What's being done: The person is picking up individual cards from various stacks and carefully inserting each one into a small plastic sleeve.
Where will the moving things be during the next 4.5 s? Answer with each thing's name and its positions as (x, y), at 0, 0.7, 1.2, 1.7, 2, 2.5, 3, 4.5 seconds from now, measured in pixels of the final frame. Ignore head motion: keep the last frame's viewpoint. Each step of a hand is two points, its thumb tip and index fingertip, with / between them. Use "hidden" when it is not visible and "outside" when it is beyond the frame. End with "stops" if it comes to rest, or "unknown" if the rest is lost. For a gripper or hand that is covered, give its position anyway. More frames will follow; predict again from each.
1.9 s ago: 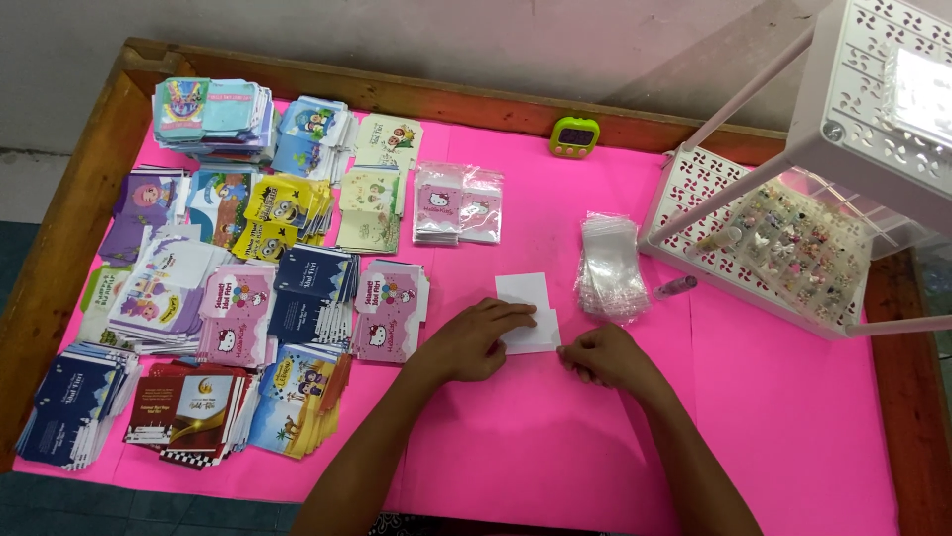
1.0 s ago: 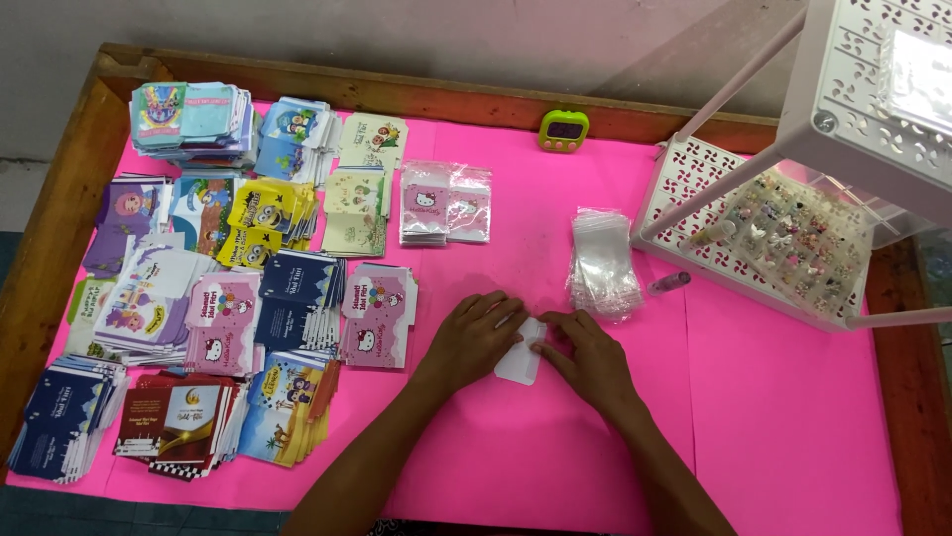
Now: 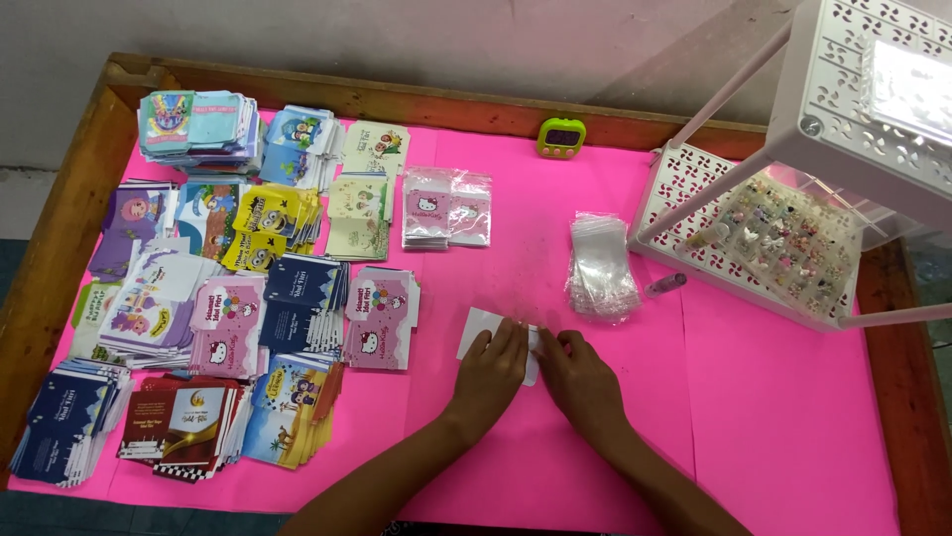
right hand: (541, 354)/(542, 331) (553, 358)/(543, 333) (561, 353)/(549, 336) (525, 320)/(542, 343) (516, 321)/(532, 343) (540, 329)/(551, 349) (552, 332)/(558, 355) (542, 331)/(554, 351)

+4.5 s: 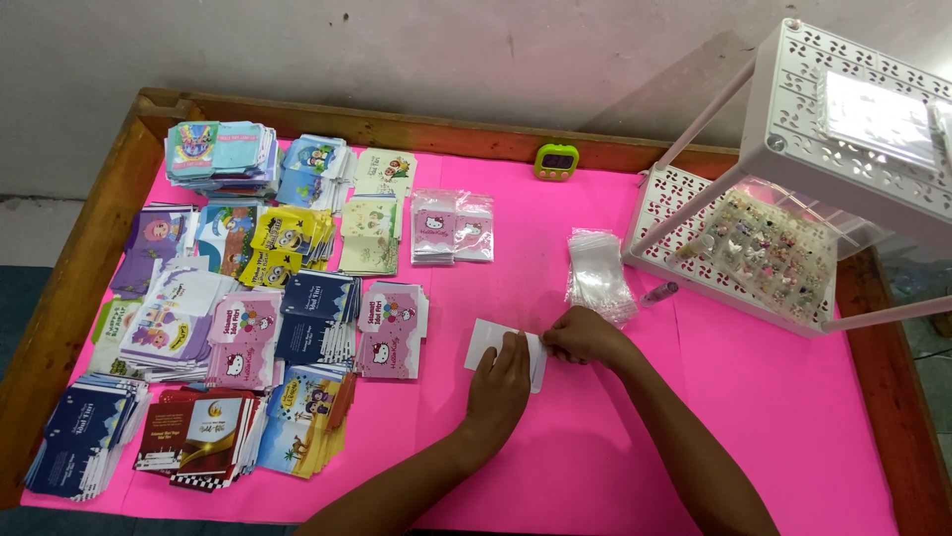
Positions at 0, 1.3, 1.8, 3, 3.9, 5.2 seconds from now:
pink Hello Kitty envelope card: (504, 354) (515, 355) (560, 306) (548, 309) (551, 328) (548, 323)
left hand: (511, 360)/(518, 340) (524, 339)/(530, 327) (536, 340)/(517, 328) (522, 329)/(520, 336) (540, 344)/(534, 341) (533, 338)/(530, 333)
right hand: (545, 340)/(557, 358) (540, 354)/(545, 340) (536, 334)/(541, 329) (602, 312)/(580, 302) (543, 344)/(549, 334) (533, 345)/(541, 333)

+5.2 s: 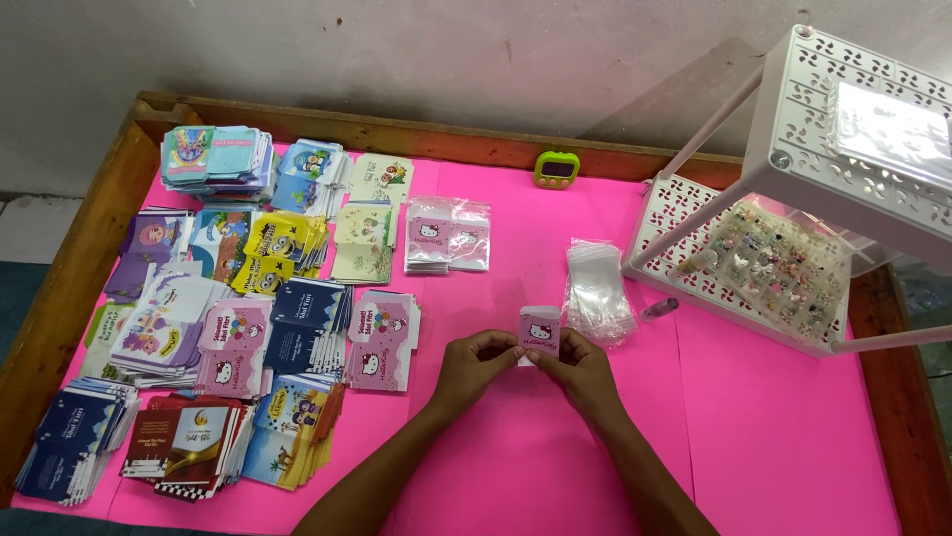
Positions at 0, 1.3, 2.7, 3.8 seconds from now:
left hand: (523, 350)/(521, 343) (518, 359)/(519, 351) (501, 348)/(501, 339) (509, 359)/(508, 348)
right hand: (521, 357)/(531, 345) (544, 335)/(546, 331) (532, 361)/(537, 357) (546, 347)/(550, 355)

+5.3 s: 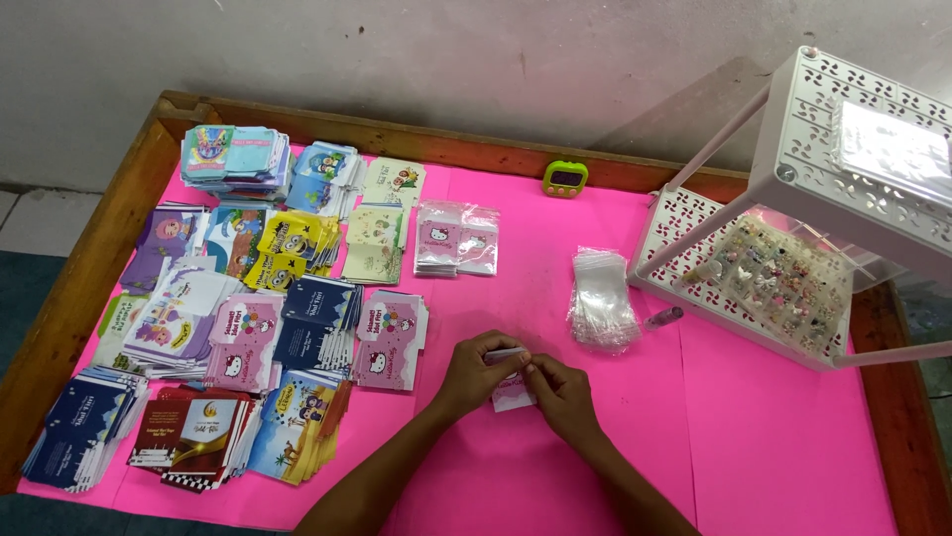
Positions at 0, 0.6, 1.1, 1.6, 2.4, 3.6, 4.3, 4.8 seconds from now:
pink Hello Kitty envelope card: (510, 378) (494, 364) (519, 352) (520, 381) (508, 371) (542, 340) (522, 319) (532, 372)
left hand: (526, 356)/(526, 353) (504, 333)/(504, 333) (541, 375)/(537, 374) (521, 349)/(518, 345) (502, 330)/(504, 335) (523, 348)/(522, 349) (505, 333)/(505, 334) (515, 351)/(518, 356)
right hand: (529, 367)/(517, 371) (518, 372)/(511, 381) (546, 345)/(524, 353) (528, 360)/(519, 364) (531, 368)/(529, 386) (531, 357)/(551, 329) (574, 339)/(590, 317) (539, 353)/(537, 345)

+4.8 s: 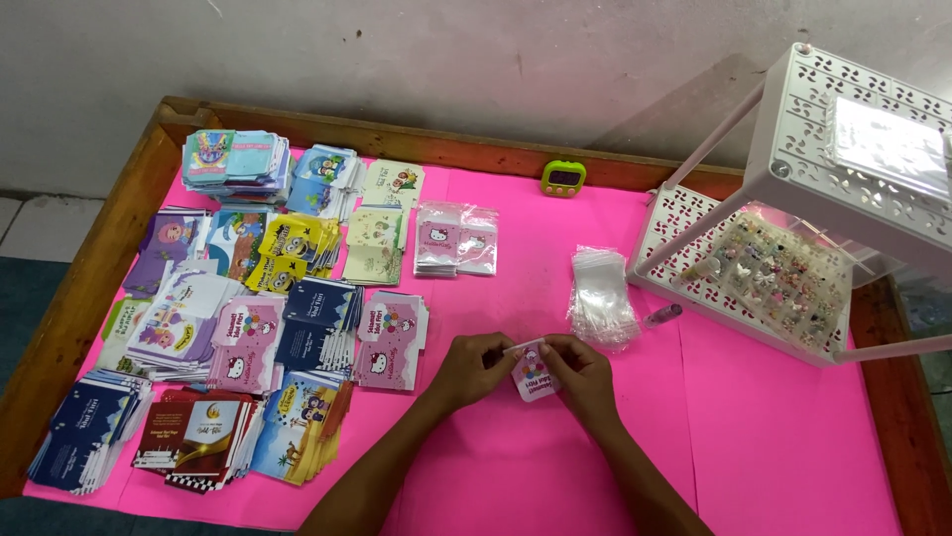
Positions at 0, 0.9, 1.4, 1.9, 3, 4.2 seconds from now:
pink Hello Kitty envelope card: (531, 371) (534, 352) (524, 383) (524, 378) (525, 377) (520, 353)
clear plastic sleeve: hidden hidden hidden hidden (597, 295) (489, 315)
left hand: (514, 350)/(517, 355) (512, 338)/(511, 337) (526, 355)/(525, 350) (519, 348)/(520, 344) (513, 364)/(523, 350) (470, 309)/(463, 294)
right hand: (538, 352)/(536, 344) (540, 345)/(532, 345) (532, 363)/(524, 365) (537, 364)/(532, 364) (601, 317)/(604, 312) (507, 372)/(529, 335)

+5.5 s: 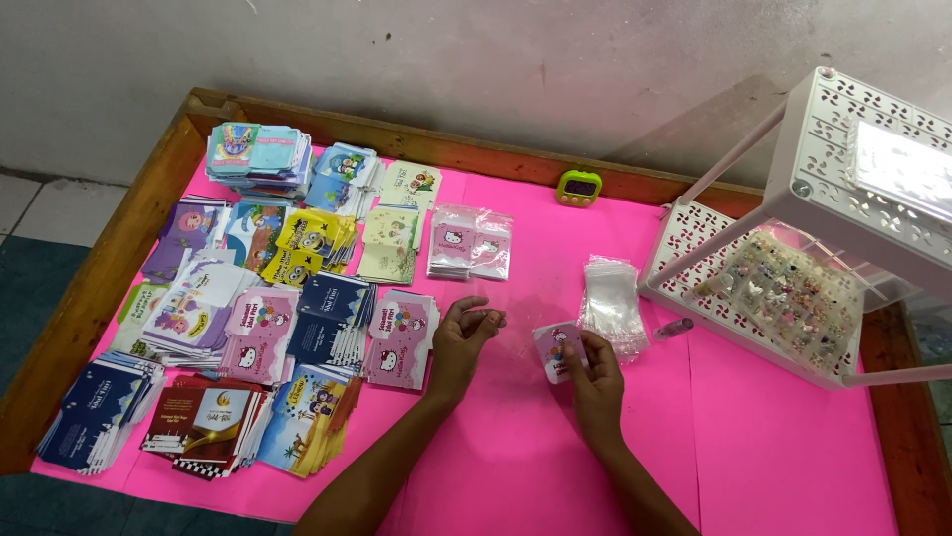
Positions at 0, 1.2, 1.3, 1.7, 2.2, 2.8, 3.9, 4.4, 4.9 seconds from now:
pink Hello Kitty envelope card: (559, 351) (553, 355) (548, 357) (551, 357) (538, 336) (537, 333) stops
clear plastic sleeve: (509, 328) (509, 330) (508, 328) (520, 323) (531, 331) (536, 330) stops
left hand: (495, 316)/(488, 301) (509, 325)/(498, 309) (511, 327)/(501, 311) (523, 339)/(513, 319) (513, 330)/(500, 308) (517, 336)/(516, 318) (530, 346)/(528, 332) stops
right hand: (567, 350)/(573, 335) (559, 355)/(571, 341) (555, 356)/(565, 340) (552, 357)/(573, 337) (558, 355)/(577, 337) (562, 354)/(585, 339) (560, 356)/(589, 334) stops

